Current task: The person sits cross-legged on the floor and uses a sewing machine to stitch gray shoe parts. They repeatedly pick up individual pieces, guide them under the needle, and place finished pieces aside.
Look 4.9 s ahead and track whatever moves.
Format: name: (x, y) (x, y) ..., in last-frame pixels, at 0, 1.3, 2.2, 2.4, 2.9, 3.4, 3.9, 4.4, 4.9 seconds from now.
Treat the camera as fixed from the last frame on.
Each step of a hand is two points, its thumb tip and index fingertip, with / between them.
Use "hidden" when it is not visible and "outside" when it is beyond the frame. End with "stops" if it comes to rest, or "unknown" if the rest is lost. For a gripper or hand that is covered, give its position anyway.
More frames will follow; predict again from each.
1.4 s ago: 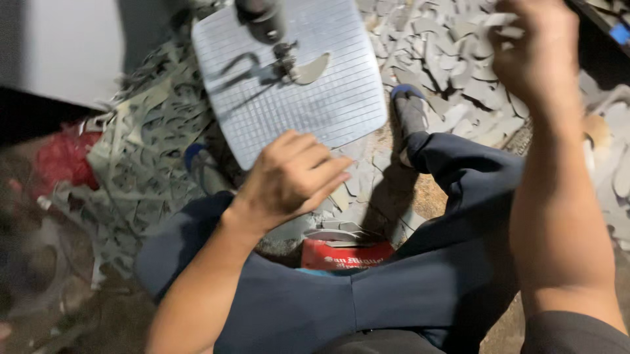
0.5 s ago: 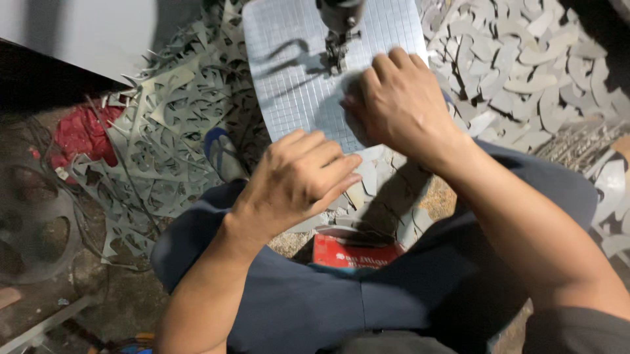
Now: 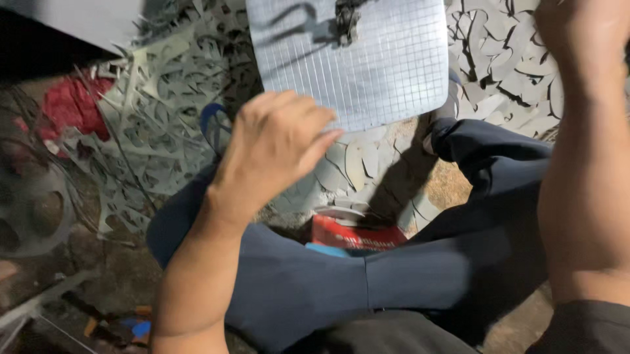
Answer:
curved gray shoe piece with tan underside: hidden (365, 75) (436, 15) (478, 63) (375, 24) outside outside outside outside
left hand: (342, 133)/(332, 118) (313, 55)/(330, 59) (354, 27)/(349, 13) (375, 47)/(370, 9) (337, 11)/outside (349, 23)/outside (347, 19)/outside stops
right hand: (529, 26)/(541, 17) (418, 93)/(433, 73) (469, 66)/outside (437, 55)/outside (400, 57)/outside (399, 26)/outside (397, 20)/outside (398, 17)/outside (394, 15)/outside

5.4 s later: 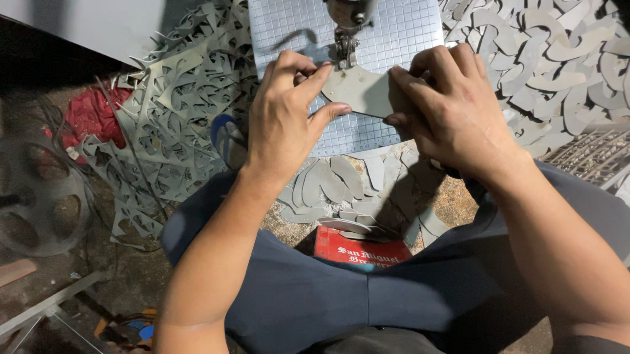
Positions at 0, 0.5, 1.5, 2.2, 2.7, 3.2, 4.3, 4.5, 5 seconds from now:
curved gray shoe piece with tan underside: (365, 92) (363, 89) (361, 84) (364, 82) (362, 78) (363, 77) (371, 73) stops
left hand: (346, 114)/(325, 67) (345, 109)/(326, 64) (339, 97)/(328, 52) (336, 90)/(330, 47) (334, 83)/(328, 38) (334, 77)/(329, 27) (363, 88)/(327, 48) stops
right hand: (392, 120)/(393, 73) (388, 121)/(394, 70) (379, 117)/(391, 68) (377, 115)/(396, 69) (371, 111)/(394, 69) (369, 110)/(395, 71) (390, 110)/(414, 80) (392, 109)/(418, 80) (385, 112)/(415, 88)

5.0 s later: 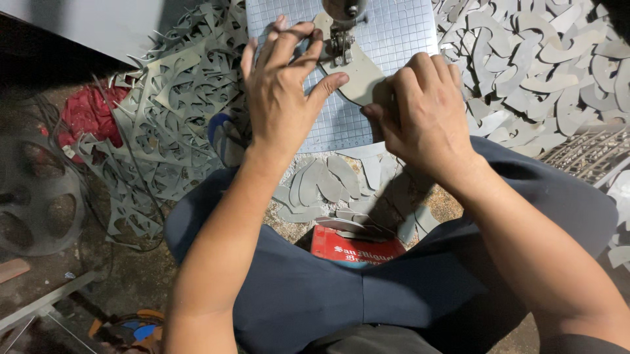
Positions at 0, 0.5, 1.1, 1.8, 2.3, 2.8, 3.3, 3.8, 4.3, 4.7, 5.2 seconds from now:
curved gray shoe piece with tan underside: (357, 74) (353, 76) (345, 79) (340, 73) (342, 78) (339, 80) (336, 76) (343, 68) (340, 68) (339, 65) (336, 63)
left hand: (347, 83)/(318, 48) (341, 75)/(323, 38) (324, 49)/(322, 36) (344, 104)/(307, 50) (344, 107)/(314, 47) (332, 107)/(314, 42) (357, 123)/(305, 66) (363, 118)/(313, 59) (350, 119)/(310, 57) (343, 119)/(309, 59) (330, 117)/(303, 64)
right hand: (368, 110)/(396, 87) (359, 111)/(387, 97) (345, 115)/(378, 99) (350, 128)/(371, 63) (345, 134)/(376, 54) (337, 134)/(376, 28) (383, 63)/(366, 9) (386, 60)/(373, 15) (392, 65)/(375, 17) (396, 66)/(383, 25) (393, 67)/(384, 30)

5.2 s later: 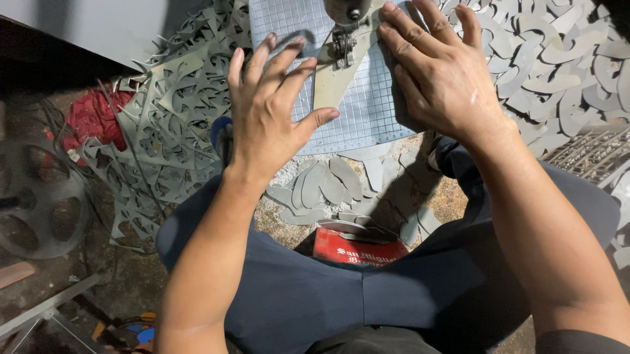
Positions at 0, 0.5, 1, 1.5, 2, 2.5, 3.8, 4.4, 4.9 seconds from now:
curved gray shoe piece with tan underside: (342, 65) (343, 56) (345, 49) (346, 39) (353, 28) outside (343, 146) (599, 49) hidden
left hand: (336, 117)/(309, 66) (323, 107)/(299, 63) (314, 97)/(289, 57) (306, 79)/(273, 40) (294, 42)/(264, 12) outside (311, 153)/(309, 155) (354, 217)/(337, 194) (334, 206)/(320, 197)
right hand: (398, 68)/(389, 32) (403, 75)/(392, 39) (405, 83)/(393, 45) (400, 87)/(384, 45) (384, 103)/(384, 51) (378, 94)/(402, 30) (399, 166)/(382, 125) outside unknown

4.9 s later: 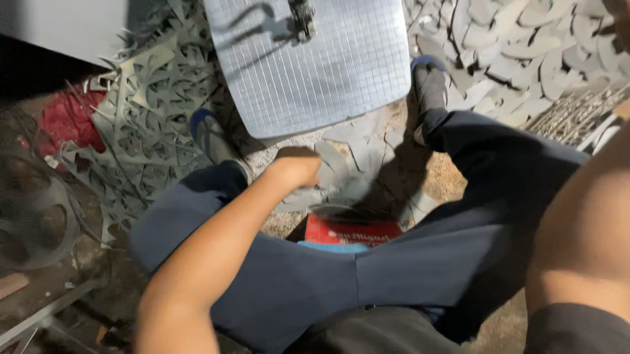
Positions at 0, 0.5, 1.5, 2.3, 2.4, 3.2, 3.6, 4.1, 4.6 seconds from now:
curved gray shoe piece: hidden hidden (343, 93) (329, 65) (329, 64) (331, 61) stops
left hand: (316, 186)/(301, 179) (302, 144)/(299, 131) (314, 121)/(301, 94) (311, 89)/(287, 50) (311, 88)/(288, 49) (310, 83)/(288, 46) (310, 83)/(287, 46) (309, 76)/(288, 42) (310, 75)/(290, 39)

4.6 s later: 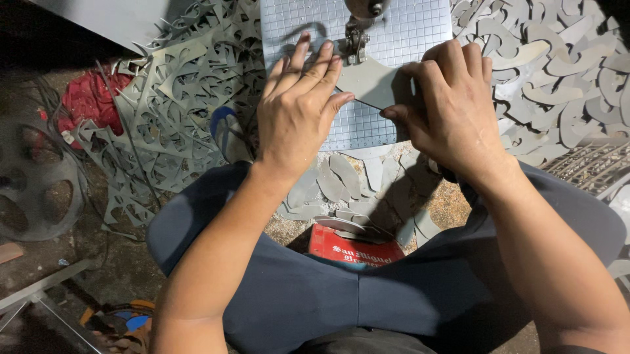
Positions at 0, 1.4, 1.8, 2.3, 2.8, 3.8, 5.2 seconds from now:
curved gray shoe piece: (369, 83) (367, 77) (367, 75) (366, 73) (368, 70) (367, 59) (362, 48)
left hand: (351, 98)/(337, 63) (365, 93)/(336, 36) (364, 90)/(336, 29) (362, 85)/(338, 22) (361, 80)/(341, 22) (367, 79)/(328, 33) (344, 62)/outside
right hand: (384, 115)/(411, 72) (369, 111)/(411, 79) (368, 110)/(412, 79) (366, 106)/(408, 78) (362, 103)/(406, 76) (390, 101)/(414, 82) (358, 92)/(391, 81)

